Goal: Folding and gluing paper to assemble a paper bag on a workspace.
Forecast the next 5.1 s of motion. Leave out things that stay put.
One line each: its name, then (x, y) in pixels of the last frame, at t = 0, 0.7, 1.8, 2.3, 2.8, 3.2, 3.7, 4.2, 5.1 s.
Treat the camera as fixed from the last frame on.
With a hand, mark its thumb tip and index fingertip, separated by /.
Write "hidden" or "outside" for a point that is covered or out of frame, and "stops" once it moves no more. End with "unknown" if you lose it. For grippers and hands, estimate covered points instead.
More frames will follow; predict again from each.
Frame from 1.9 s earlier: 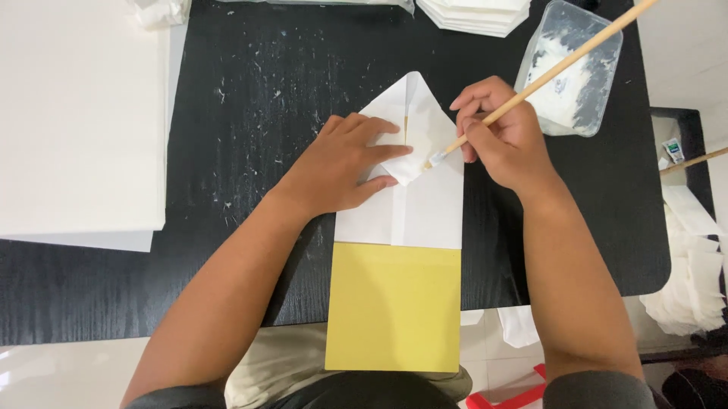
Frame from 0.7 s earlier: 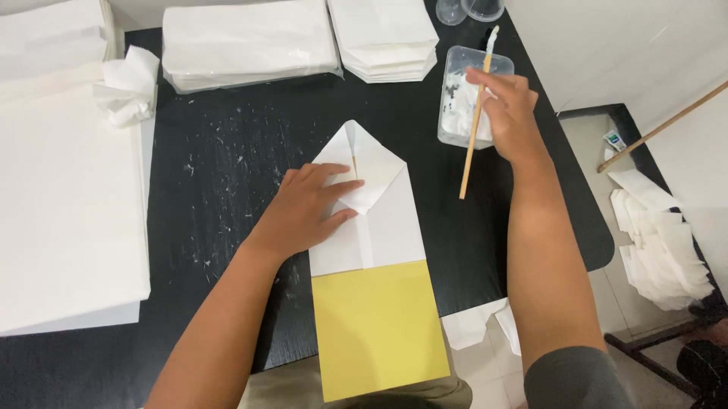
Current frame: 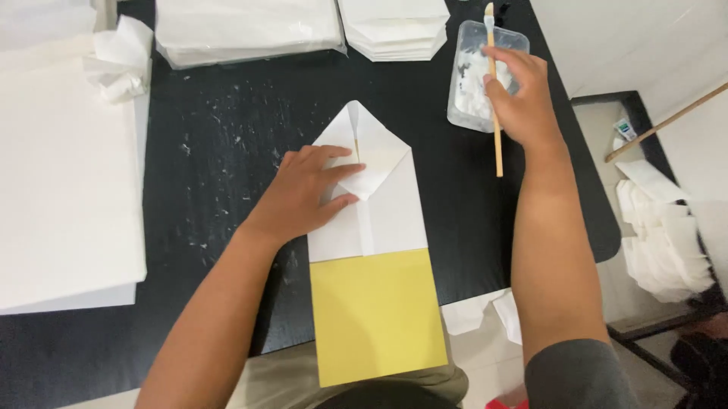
white paper bag with yellow insert: (369, 241) (366, 239) (370, 236) (375, 232) (372, 226) stops
left hand: (352, 199)/(362, 170) (339, 184)/(361, 168) (350, 169)/(357, 160) (339, 174)/(346, 164) (332, 169)/(336, 161) (333, 178)/(335, 162) (333, 181)/(330, 164) (334, 175)/(331, 166) (364, 195)/(348, 148)
right hand: (490, 78)/(481, 51) (471, 95)/(463, 77) (376, 169)/(371, 153) (369, 164)/(360, 156) (365, 170)/(353, 144) (370, 169)/(358, 146) (377, 155)/(381, 161) (361, 168)/(352, 144) (365, 175)/(365, 126)

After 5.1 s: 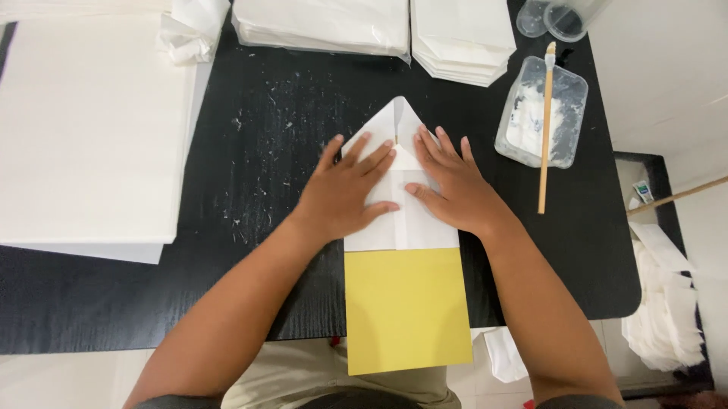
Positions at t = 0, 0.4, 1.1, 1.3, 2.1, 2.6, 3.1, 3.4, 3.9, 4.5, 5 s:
long wooden glue brush: (546, 127) (546, 127) (546, 127) (546, 127) (671, 114) (677, 121) (664, 116) (660, 117) (661, 116) (656, 125) (655, 128)
left hand: (402, 205)/(393, 156) (413, 217)/(405, 168) (398, 207)/(399, 158) stops
right hand: (405, 186)/(413, 138) (405, 189)/(413, 139) (541, 152)/(522, 145) (588, 116)/(576, 96) (636, 113)/(624, 104) (596, 107)/(595, 107) (589, 108)/(593, 100) (594, 113)/(596, 105) (602, 112)/(597, 109) (592, 113)/(585, 108) (590, 115)/(580, 112)

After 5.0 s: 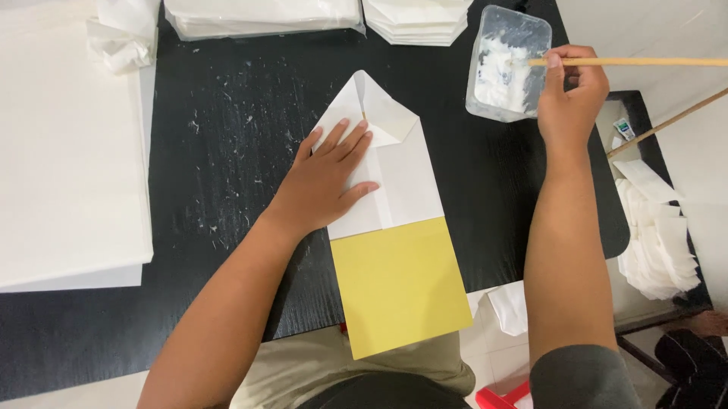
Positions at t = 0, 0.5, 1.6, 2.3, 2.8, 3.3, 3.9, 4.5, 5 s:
long wooden glue brush: (623, 61) (627, 65) (617, 63) (621, 52) (612, 50) (620, 55) (603, 59) (501, 73) (464, 62)
white paper bag with yellow insert: (386, 215) (387, 215) (387, 214) (386, 214) (386, 214) (387, 214) (389, 228) (393, 248) (391, 245)
left hand: (374, 184)/(370, 133) (373, 184)/(370, 133) (373, 185)/(370, 136) (373, 184)/(370, 134) (372, 184)/(370, 135) (374, 186)/(371, 135) (359, 168)/(350, 134) (409, 188)/(397, 136) (408, 187)/(395, 139)
right hand: (557, 58)/(547, 57) (556, 58)/(546, 55) (549, 56)/(542, 60) (571, 53)/(557, 61) (562, 56)/(553, 66) (589, 49)/(577, 58) (598, 49)/(581, 60) (442, 83)/(453, 84) (382, 96)/(392, 81)

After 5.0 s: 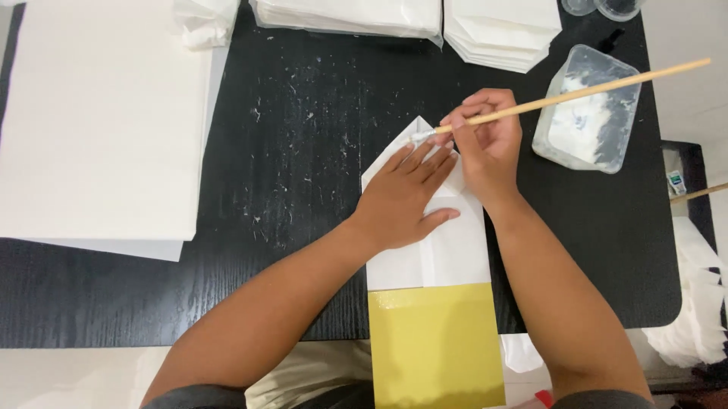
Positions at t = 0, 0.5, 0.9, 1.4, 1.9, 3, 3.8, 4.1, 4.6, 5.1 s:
long wooden glue brush: (560, 99) (545, 105) (545, 111) (550, 123) (552, 131) (560, 144) (561, 136) (569, 122) (566, 126) (569, 120)
right hand: (454, 115)/(468, 102) (437, 121)/(450, 111) (435, 126)/(449, 113) (438, 125)/(444, 118) (442, 124)/(445, 118) (446, 127)/(450, 119) (455, 122)/(461, 114) (463, 127)/(466, 113) (469, 128)/(471, 114) (468, 121)/(474, 109)

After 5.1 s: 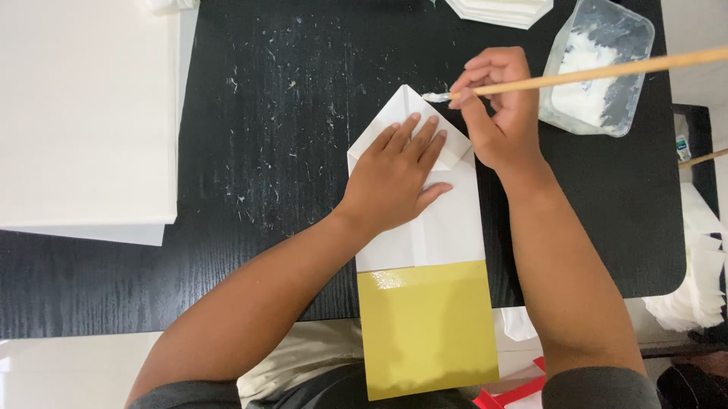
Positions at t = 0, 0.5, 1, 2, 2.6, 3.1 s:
long wooden glue brush: (574, 77) (575, 53) (581, 58) (588, 70) (536, 56) (574, 59)
right hand: (462, 84)/(470, 69) (462, 76)/(468, 60) (470, 85)/(472, 66) (476, 94)/(476, 86) (476, 80)/(473, 79) (460, 81)/(459, 78)

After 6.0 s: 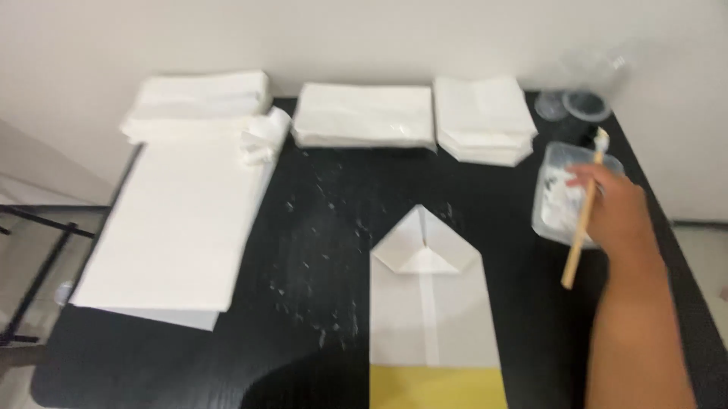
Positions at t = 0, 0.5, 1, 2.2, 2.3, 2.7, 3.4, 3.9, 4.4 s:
right hand: (589, 193)/(566, 173) (601, 204)/(563, 170) (621, 212)/(564, 182) (604, 195)/(575, 179) (603, 193)/(576, 178) (602, 186)/(585, 172) (602, 176)/(598, 159) (451, 238)/(460, 206) (437, 249)/(452, 218)

